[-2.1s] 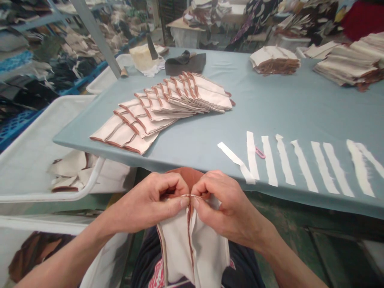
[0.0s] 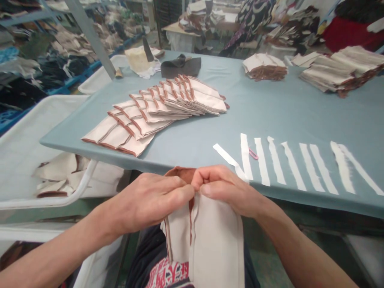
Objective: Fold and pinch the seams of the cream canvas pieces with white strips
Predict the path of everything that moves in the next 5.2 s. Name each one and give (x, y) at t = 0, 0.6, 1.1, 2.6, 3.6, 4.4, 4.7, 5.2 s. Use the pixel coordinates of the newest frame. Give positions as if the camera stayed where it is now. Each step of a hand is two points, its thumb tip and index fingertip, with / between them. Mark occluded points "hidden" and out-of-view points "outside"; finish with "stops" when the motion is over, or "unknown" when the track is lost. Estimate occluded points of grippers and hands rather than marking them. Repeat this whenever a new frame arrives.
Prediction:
cream canvas piece with brown lining: (204, 232) (213, 224) (206, 224) (175, 236) (208, 239) (210, 226) (212, 226) (207, 231)
left hand: (176, 192)/(183, 202) (191, 197)/(196, 193) (206, 191)/(196, 200) (164, 228)/(132, 240) (195, 205)/(189, 216) (207, 195)/(195, 209) (210, 197)/(197, 213) (203, 204)/(197, 217)
right hand: (199, 195)/(199, 197) (211, 192)/(210, 200) (215, 199)/(217, 209) (186, 223)/(201, 207) (188, 232)/(218, 210) (206, 203)/(217, 204) (211, 201)/(220, 204) (205, 201)/(212, 208)

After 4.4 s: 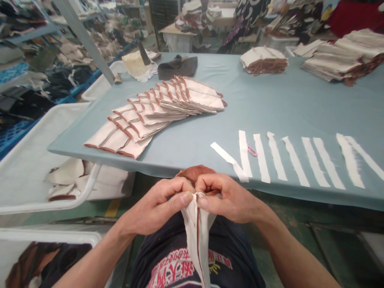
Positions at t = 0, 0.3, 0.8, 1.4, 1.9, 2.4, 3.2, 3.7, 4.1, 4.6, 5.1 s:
cream canvas piece with brown lining: (198, 224) (200, 224) (195, 229) (166, 234) (159, 235) (178, 215) (188, 213) (201, 205) (199, 207) (186, 209) (197, 210)
white fabric strip: (229, 160) (229, 160) (229, 160) (229, 160) (229, 160) (229, 160) (229, 160) (229, 160) (215, 146) (215, 155) (223, 191)
left hand: (195, 194)/(185, 208) (197, 196)/(186, 212) (191, 203)/(186, 216) (165, 201)/(162, 214) (156, 198)/(148, 212) (163, 185)/(164, 199) (184, 185)/(179, 201) (198, 175)/(189, 191) (193, 182)/(187, 195) (182, 188)/(180, 201) (187, 186)/(186, 196)
right hand: (195, 202)/(206, 203) (200, 200)/(209, 203) (195, 200)/(202, 207) (173, 204)/(183, 208) (169, 199)/(176, 204) (169, 185)/(173, 180) (184, 194)/(195, 203) (210, 177)/(208, 185) (219, 148)/(220, 149) (217, 158)/(218, 162) (223, 178)/(222, 186)

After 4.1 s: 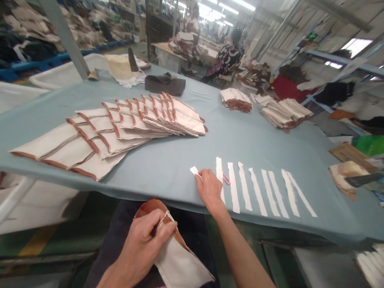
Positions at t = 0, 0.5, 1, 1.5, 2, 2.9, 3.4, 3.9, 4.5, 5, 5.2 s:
cream canvas piece with brown lining: (175, 256) (160, 261) (172, 261) (178, 283) (178, 286) (159, 287) (149, 280) (136, 260) (152, 286) outside outside
white fabric strip: (195, 171) (195, 181) (201, 228) (192, 237) (204, 244) (192, 250) (186, 243) (167, 232) (160, 236) (166, 247) (165, 250)
left hand: (172, 221)/(161, 238) (158, 230)/(153, 247) (165, 227)/(161, 240) (186, 235)/(184, 232) (187, 237)/(182, 232) (170, 229)/(160, 245) (144, 214)/(135, 224) (130, 206)/(118, 217) (163, 232)/(153, 251) (155, 235)/(149, 257) (146, 228)/(145, 250)
right hand: (200, 175)/(200, 176) (197, 187)/(197, 190) (203, 215)/(201, 224) (211, 246)/(208, 254) (210, 240)/(206, 263) (191, 234)/(203, 273) (193, 248)/(180, 252) (207, 242)/(196, 247) (209, 235)/(205, 233) (163, 240)/(168, 246) (162, 242)/(165, 246)

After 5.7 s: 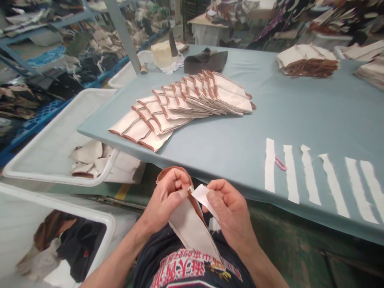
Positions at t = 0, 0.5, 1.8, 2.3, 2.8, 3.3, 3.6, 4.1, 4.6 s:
cream canvas piece with brown lining: (189, 224) (186, 221) (207, 207) (206, 206) (192, 194) (204, 215) (211, 239) (205, 245) (208, 239)
white fabric strip: (203, 198) (192, 204) (221, 197) (220, 197) (208, 194) (213, 214) (217, 220) (224, 228) (225, 232)
left hand: (189, 187)/(185, 187) (190, 198)/(187, 208) (213, 189)/(213, 204) (209, 202)/(214, 199) (200, 196)/(210, 197) (199, 203)/(205, 208) (205, 201)/(206, 203) (216, 206)/(214, 215) (205, 203)/(212, 208)
right hand: (206, 188)/(205, 195) (193, 203)/(190, 204) (215, 194)/(220, 204) (214, 191)/(219, 201) (208, 190)/(215, 201) (205, 197)/(204, 206) (208, 197)/(203, 211) (238, 196)/(234, 182) (218, 201)/(233, 207)

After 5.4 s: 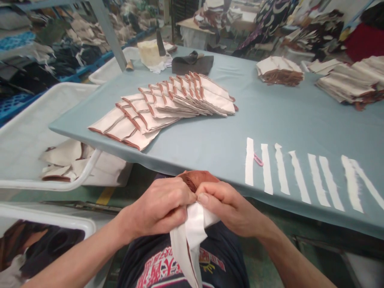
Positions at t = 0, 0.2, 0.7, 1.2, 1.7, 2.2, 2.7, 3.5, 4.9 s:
cream canvas piece with brown lining: (185, 236) (187, 238) (195, 253) (213, 263) (206, 249) (203, 243) (198, 240) (188, 245) (180, 194)
white fabric strip: (196, 226) (203, 230) (220, 228) (233, 241) (245, 262) (234, 244) (229, 236) (219, 244) (189, 186)
left hand: (181, 202)/(194, 209) (188, 211)/(206, 214) (199, 211)/(219, 198) (204, 240)/(214, 206) (217, 202)/(203, 226) (220, 210)/(204, 227) (218, 205)/(184, 216) (209, 208)/(177, 218) (185, 170)/(167, 186)
right hand: (195, 194)/(211, 210) (203, 199)/(215, 219) (218, 191)/(221, 208) unknown

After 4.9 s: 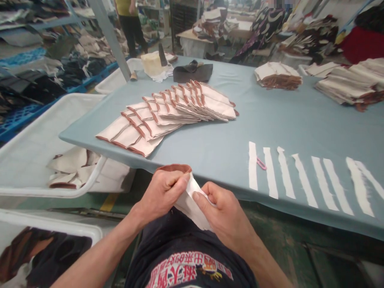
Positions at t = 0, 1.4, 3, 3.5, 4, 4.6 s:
cream canvas piece with brown lining: (186, 200) (181, 204) (27, 170) (25, 165) stops
cream canvas piece with brown lining: (125, 137) (125, 137) (125, 137) (125, 137) (127, 153) (134, 208)
left hand: (191, 176)/(174, 192) (172, 186)/(161, 199) outside (106, 156)/(109, 159) unknown
right hand: (196, 193)/(204, 208) (206, 209)/(202, 225) unknown

